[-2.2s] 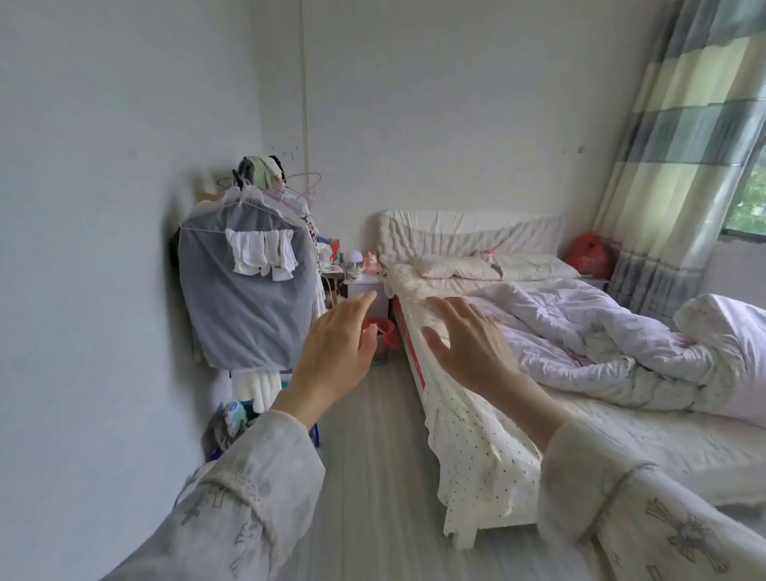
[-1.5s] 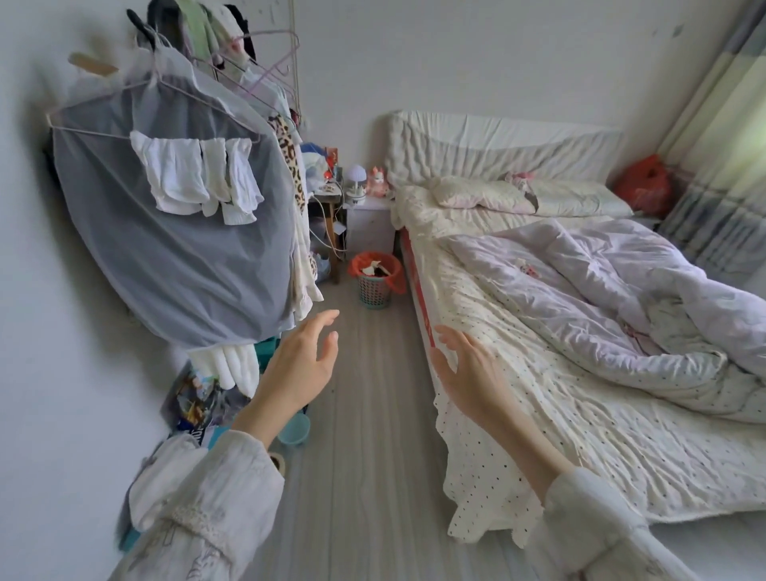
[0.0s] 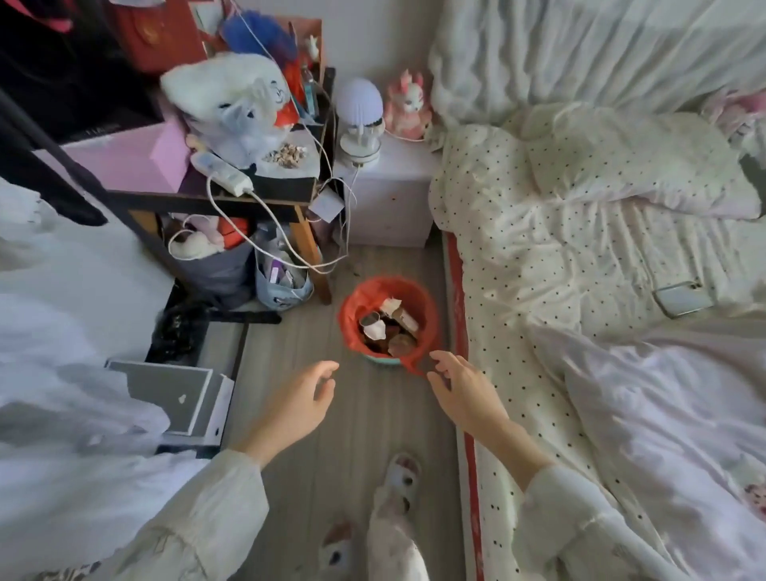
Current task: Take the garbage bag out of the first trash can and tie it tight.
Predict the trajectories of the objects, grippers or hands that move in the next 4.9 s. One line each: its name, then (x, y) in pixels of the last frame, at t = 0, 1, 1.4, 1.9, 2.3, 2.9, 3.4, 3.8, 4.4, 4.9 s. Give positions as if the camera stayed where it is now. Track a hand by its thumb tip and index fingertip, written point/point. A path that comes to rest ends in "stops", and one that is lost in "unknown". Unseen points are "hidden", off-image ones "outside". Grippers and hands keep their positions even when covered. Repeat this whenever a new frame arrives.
red plastic garbage bag: (389, 319) (386, 318) (378, 298) (377, 301) (377, 299) (373, 302) (374, 303) (372, 305) (367, 290) (372, 318)
teal perforated trash can: (385, 357) (385, 357) (385, 357) (385, 357) (385, 357) (385, 357) (385, 357) (385, 357) (362, 336) (366, 355)
left hand: (332, 380)/(338, 362) (354, 349)/(362, 342) (340, 322)/(351, 316) (337, 308)/(343, 307) (328, 306)/(333, 304) (335, 294)/(320, 284) (335, 277)/(335, 279) (349, 277)/(344, 282) (356, 248)/(359, 247) (365, 284)/(356, 274)
right hand: (431, 368)/(430, 349) (394, 362)/(391, 353) (390, 338)/(387, 325) (416, 309)/(415, 303) (424, 310)/(422, 309) (410, 298)/(418, 286) (405, 287)/(400, 279) (397, 279)/(399, 282) (400, 258)/(396, 259) (399, 290)/(405, 287)

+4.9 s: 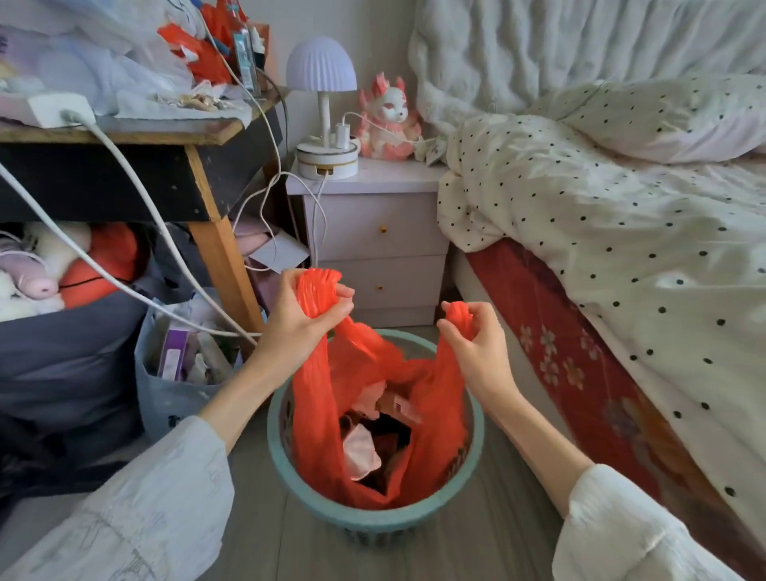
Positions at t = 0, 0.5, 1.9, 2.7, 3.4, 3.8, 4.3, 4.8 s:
red plastic garbage bag: (377, 413) (370, 430) (369, 437) (323, 305) outside outside outside outside
left hand: (353, 305)/(330, 277) (392, 387)/(376, 317) (312, 301)/(325, 334) (175, 61)/(208, 114) outside (117, 521)/(98, 527) (152, 498)/(148, 542) (174, 526)/(161, 561)
right hand: (436, 320)/(448, 309) (407, 401)/(411, 398) (463, 330)/(454, 359) (425, 90)/(410, 133) (123, 359)/(114, 407) (195, 478)/(204, 483) (203, 518)/(211, 510) (199, 452)/(176, 512)

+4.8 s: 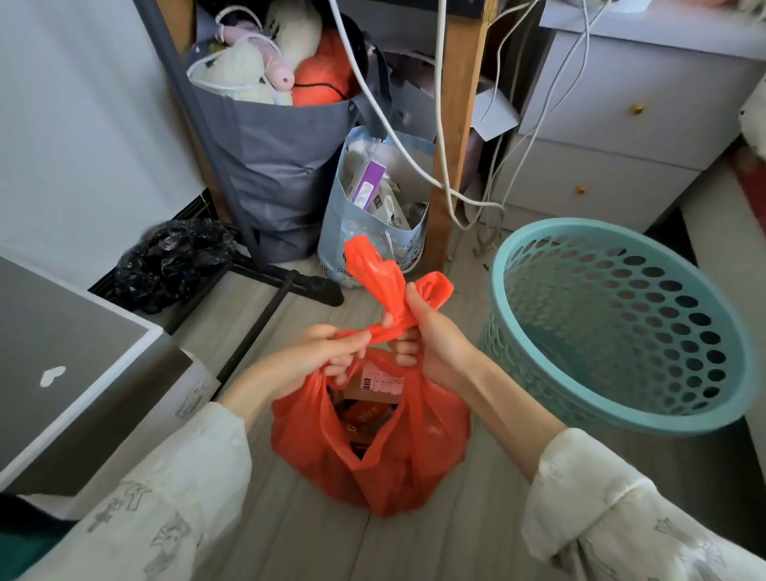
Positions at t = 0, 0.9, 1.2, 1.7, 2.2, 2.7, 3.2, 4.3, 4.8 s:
red plastic garbage bag: (371, 429) (370, 411) (371, 409) (369, 416) (370, 412) (375, 410) (368, 414) (374, 430) (373, 425)
left hand: (374, 334)/(360, 356) (348, 287)/(378, 295) (335, 289)/(349, 275) (267, 323)/(266, 315) (252, 328)/(259, 324) (345, 340)/(356, 335) (319, 325)/(336, 342) (350, 281)/(352, 312) (354, 314)/(361, 321)
right hand: (404, 280)/(384, 323) (378, 305)/(373, 311) (389, 309)/(379, 311) (429, 311)/(452, 345) (449, 359)/(461, 392) (438, 378)/(433, 378) (416, 338)/(410, 369) (377, 364)/(368, 381) (365, 346)/(372, 387)

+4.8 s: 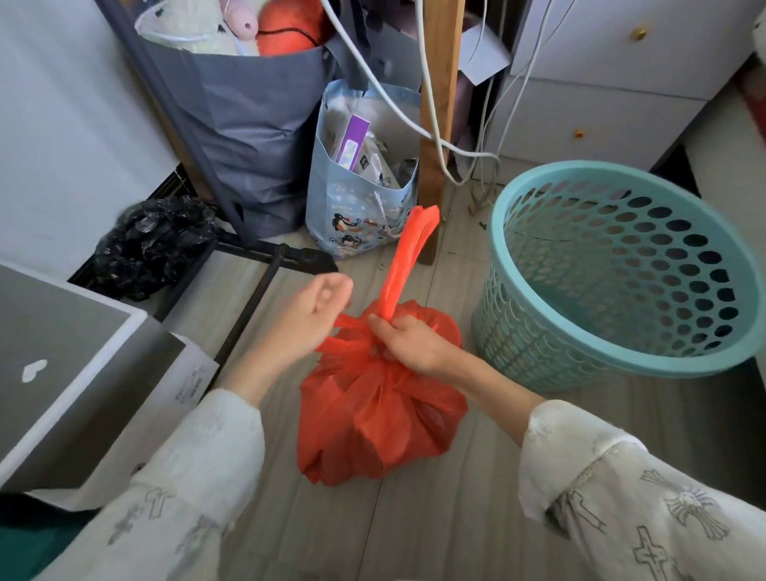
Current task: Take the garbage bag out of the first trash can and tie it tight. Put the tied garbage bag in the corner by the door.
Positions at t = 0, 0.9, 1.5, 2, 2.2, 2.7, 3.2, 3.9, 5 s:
left hand: (349, 281)/(357, 287) (386, 351)/(393, 342) (393, 345)/(398, 346) (396, 351)/(394, 349) (382, 343)/(392, 341) (390, 341)/(393, 332) (368, 354)/(358, 357) (344, 364)/(338, 366) unknown
right hand: (363, 314)/(373, 355) (397, 345)/(402, 346) (407, 341)/(409, 337) (403, 337)/(395, 329) (407, 341)/(393, 324) (406, 343)/(405, 332) (404, 333)/(409, 326) (419, 323)/(425, 329) unknown

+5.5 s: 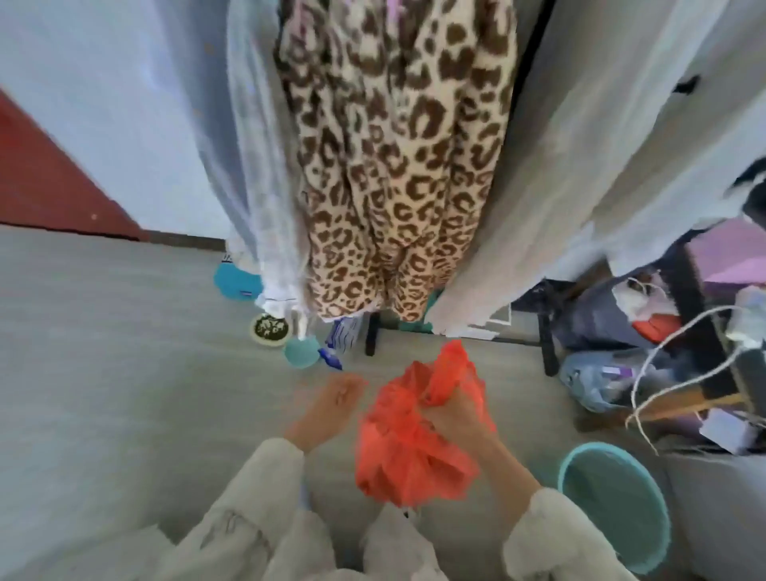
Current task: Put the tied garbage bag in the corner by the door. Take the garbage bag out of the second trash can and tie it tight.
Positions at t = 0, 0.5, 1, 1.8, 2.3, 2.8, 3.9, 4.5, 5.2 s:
red plastic garbage bag: (419, 434) (196, 401) (10, 377) outside outside outside outside outside hidden
left hand: (355, 393)/(368, 394) outside outside outside outside outside outside outside outside
right hand: (419, 409)/(421, 414) (55, 394)/(38, 395) outside outside outside outside outside outside outside

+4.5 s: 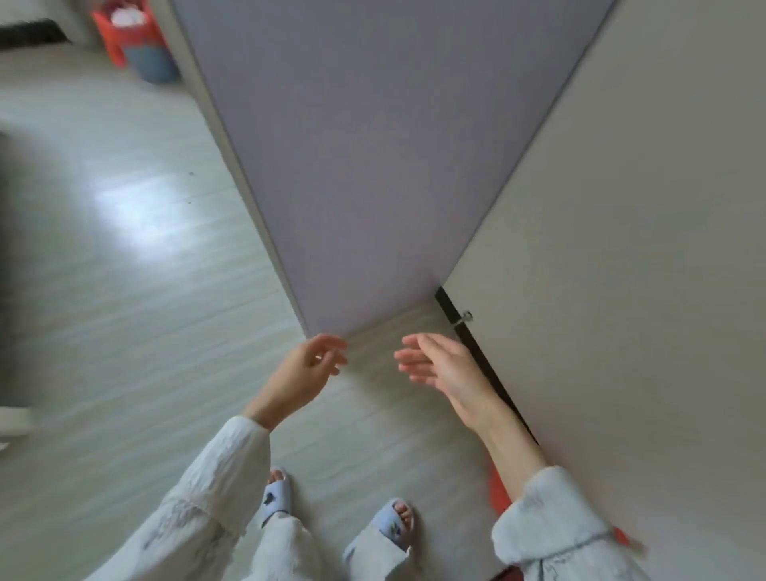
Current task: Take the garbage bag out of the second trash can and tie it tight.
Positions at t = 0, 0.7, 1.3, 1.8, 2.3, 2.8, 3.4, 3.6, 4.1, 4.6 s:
left hand: (331, 351)/(346, 349) outside outside outside outside outside outside outside outside outside
right hand: (419, 337)/(400, 343) outside outside outside outside outside outside outside outside outside

